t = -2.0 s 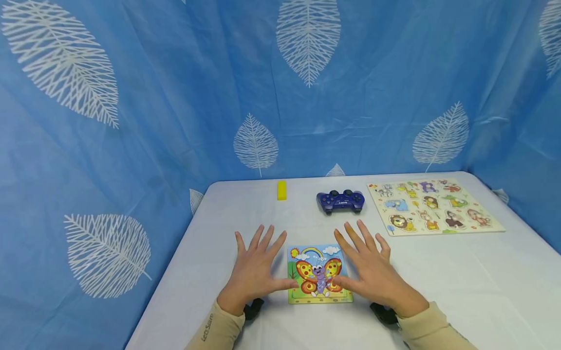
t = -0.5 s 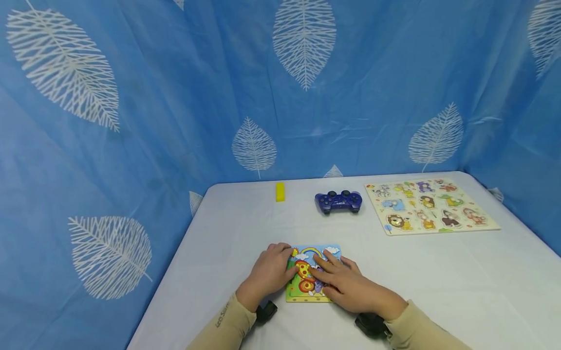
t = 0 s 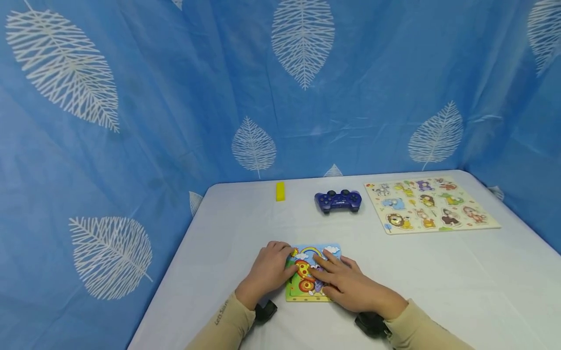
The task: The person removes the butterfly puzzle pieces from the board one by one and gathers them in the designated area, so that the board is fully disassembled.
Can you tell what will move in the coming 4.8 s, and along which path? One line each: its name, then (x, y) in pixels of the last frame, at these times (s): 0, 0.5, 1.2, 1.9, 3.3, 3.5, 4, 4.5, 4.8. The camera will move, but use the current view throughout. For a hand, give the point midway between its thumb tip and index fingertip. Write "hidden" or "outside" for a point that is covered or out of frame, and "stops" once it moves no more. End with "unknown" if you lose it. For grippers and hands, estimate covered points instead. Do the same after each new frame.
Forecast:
sun puzzle piece: (298, 256) (298, 256) (298, 255) (300, 254) (253, 245) (237, 251) (230, 252) stops
left hand: (298, 260) (299, 262) (298, 260) (299, 256) (250, 239) (234, 244) (229, 249) stops

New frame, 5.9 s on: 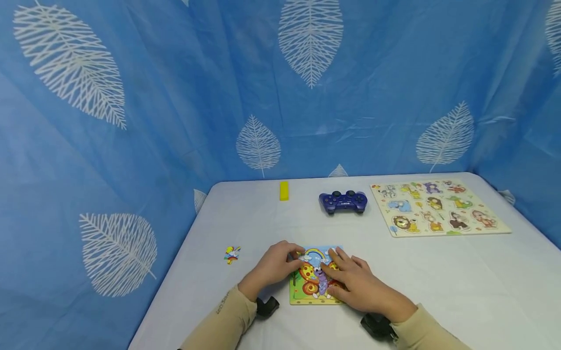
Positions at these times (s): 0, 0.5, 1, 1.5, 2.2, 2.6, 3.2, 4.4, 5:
rainbow puzzle piece: (316, 255) (316, 255) (316, 255) (316, 255) (317, 253) (316, 253) (294, 241) (254, 252) (256, 252)
left hand: (307, 260) (308, 260) (308, 261) (309, 260) (311, 257) (310, 254) (286, 242) (248, 253) (252, 253)

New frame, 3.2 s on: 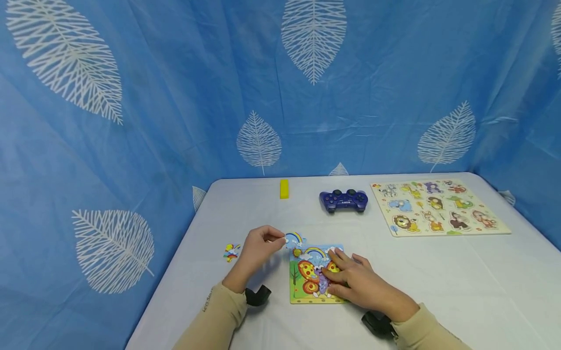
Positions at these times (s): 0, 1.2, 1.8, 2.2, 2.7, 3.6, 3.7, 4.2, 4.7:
rainbow puzzle piece: (295, 240) (254, 251) stops
left hand: (287, 241) (248, 251) (252, 252) (270, 237) (316, 254) (326, 261) stops
right hand: (327, 281) (327, 281) (328, 282) (327, 282) (327, 281) (340, 284) stops

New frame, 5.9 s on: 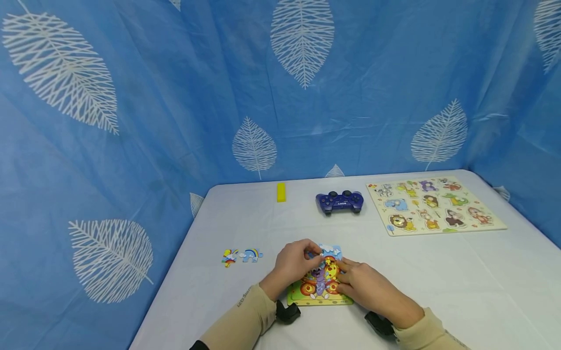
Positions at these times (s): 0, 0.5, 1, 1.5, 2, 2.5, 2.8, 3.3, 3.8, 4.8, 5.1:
cloud puzzle piece: (329, 254) (318, 247) (279, 244) (274, 255) (274, 255) (274, 255) (275, 254) (274, 249) stops
left hand: (324, 258) (315, 251) (277, 249) (271, 257) (270, 259) (269, 260) (269, 259) (293, 270) (296, 276) stops
right hand: (338, 286) (337, 287) (337, 288) (336, 289) (337, 287) (337, 289) (338, 288) (320, 275) (317, 288) stops

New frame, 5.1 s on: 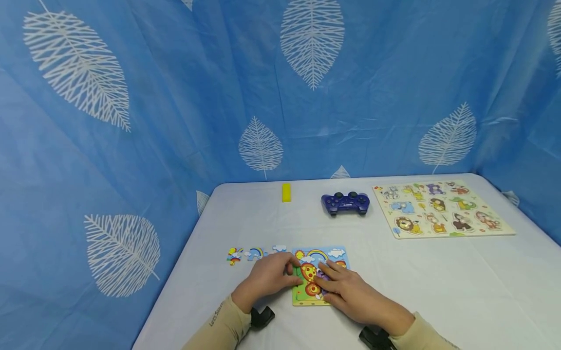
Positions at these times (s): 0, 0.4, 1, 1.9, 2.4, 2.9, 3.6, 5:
tree and wing puzzle piece: (304, 273) (304, 273) (304, 273) (304, 273) (304, 273) (304, 272) (305, 270) (242, 277)
left hand: (303, 277) (303, 277) (303, 277) (302, 276) (302, 277) (303, 275) (304, 273) (239, 279)

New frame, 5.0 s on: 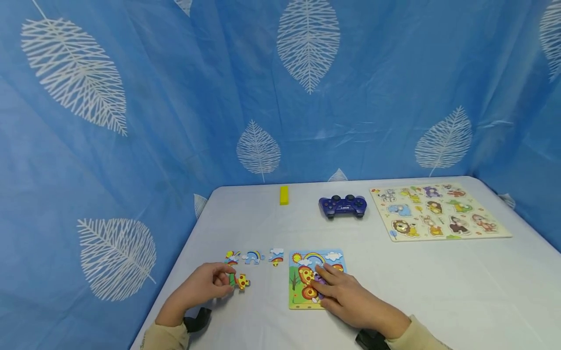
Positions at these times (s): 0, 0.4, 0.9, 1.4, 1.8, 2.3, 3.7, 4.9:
tree and wing puzzle piece: (239, 281) (229, 278) stops
left hand: (236, 282) (226, 282) (224, 284) (224, 285) (239, 271) (306, 277) (314, 274) (314, 273)

